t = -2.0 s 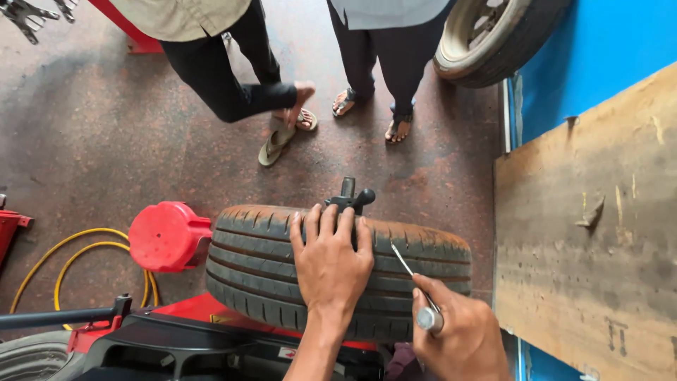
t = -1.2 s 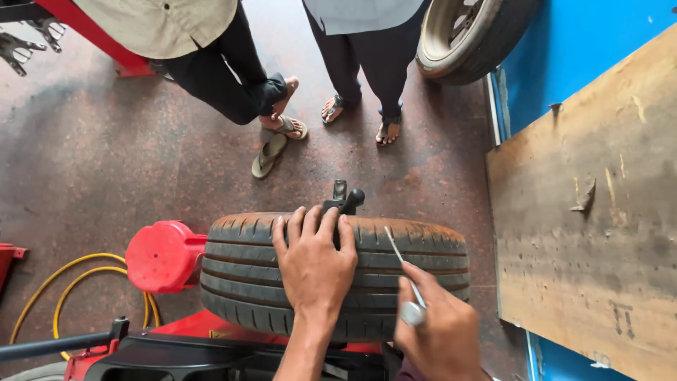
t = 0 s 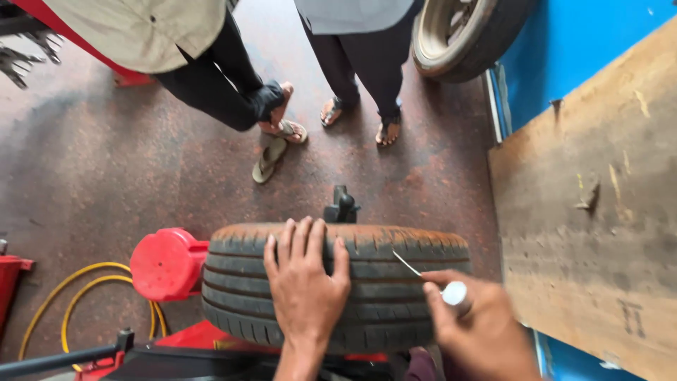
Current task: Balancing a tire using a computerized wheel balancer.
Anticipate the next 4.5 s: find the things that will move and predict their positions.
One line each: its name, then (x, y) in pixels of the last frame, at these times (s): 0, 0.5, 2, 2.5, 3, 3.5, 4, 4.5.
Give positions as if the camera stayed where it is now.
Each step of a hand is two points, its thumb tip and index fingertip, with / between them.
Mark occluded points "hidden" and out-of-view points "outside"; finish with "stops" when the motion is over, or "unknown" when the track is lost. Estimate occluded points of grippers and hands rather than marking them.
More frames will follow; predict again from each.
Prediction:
car wheel with dusty black tire: (336, 288) (343, 286) (353, 315) (353, 304) (354, 292) (361, 287) (352, 290) (364, 286)
screwdriver with silver handle: (432, 282) (404, 278) (400, 288) (421, 290) (443, 291) (440, 278) (440, 306) (404, 332)
left hand: (338, 242)/(317, 220) (337, 240)/(316, 218) (313, 268)/(292, 245) unknown
right hand: (427, 285)/(424, 272) (401, 277)/(402, 262) (405, 314)/(405, 285) unknown

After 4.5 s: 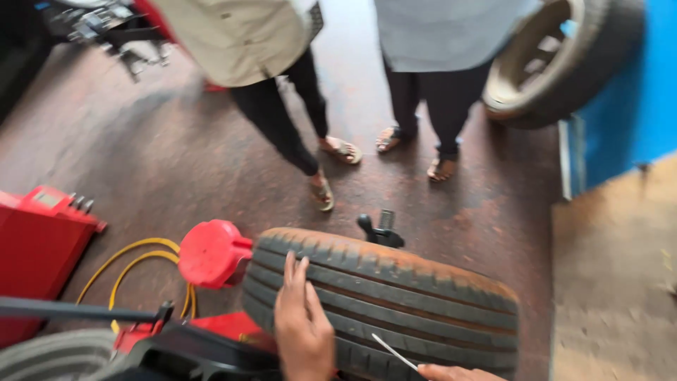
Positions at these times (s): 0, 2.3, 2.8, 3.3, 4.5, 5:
car wheel with dusty black tire: (381, 307) (379, 323) (367, 307) (378, 319) hidden hidden
screwdriver with silver handle: (410, 364) hidden hidden (494, 363) hidden hidden
left hand: (321, 291)/(316, 265) (304, 335)/(282, 302) (333, 315)/(288, 291) (407, 365)/(333, 312) unknown

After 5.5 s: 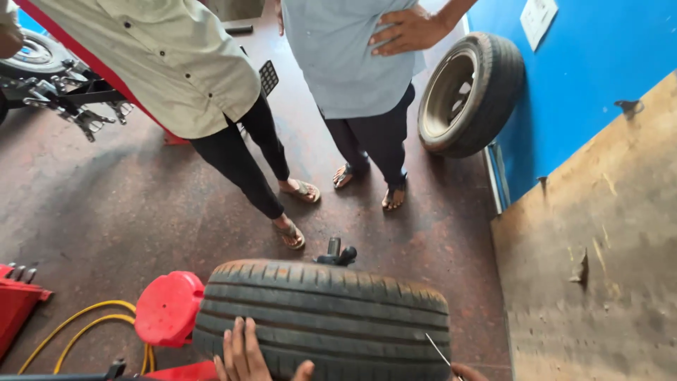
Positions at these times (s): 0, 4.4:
car wheel with dusty black tire: (324, 323) (351, 307)
screwdriver with silver handle: (442, 358) (432, 279)
left hand: (309, 356)/(247, 322) (405, 358)/outside
right hand: (455, 373)/(452, 362) (433, 268)/(421, 267)

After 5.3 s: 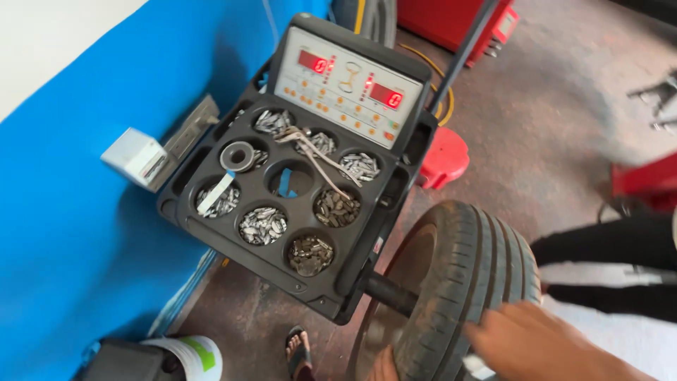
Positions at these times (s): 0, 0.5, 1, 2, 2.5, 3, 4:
car wheel with dusty black tire: (453, 296) (469, 303) (486, 310) (481, 330) (503, 340) stops
screwdriver with silver handle: (476, 365) (521, 339) (507, 325) (486, 360) (582, 379) outside outside
left hand: (414, 362)/(385, 343) (429, 380)/(392, 341) (443, 373)/(406, 340) outside/(403, 356) (463, 379)/(418, 344) (461, 378)/(426, 338) (469, 351)/(427, 336)
right hand: (498, 348)/(486, 336) (525, 352)/(513, 325) (539, 352)/(513, 333) outside/(486, 353) (563, 380)/(561, 362) outside outside

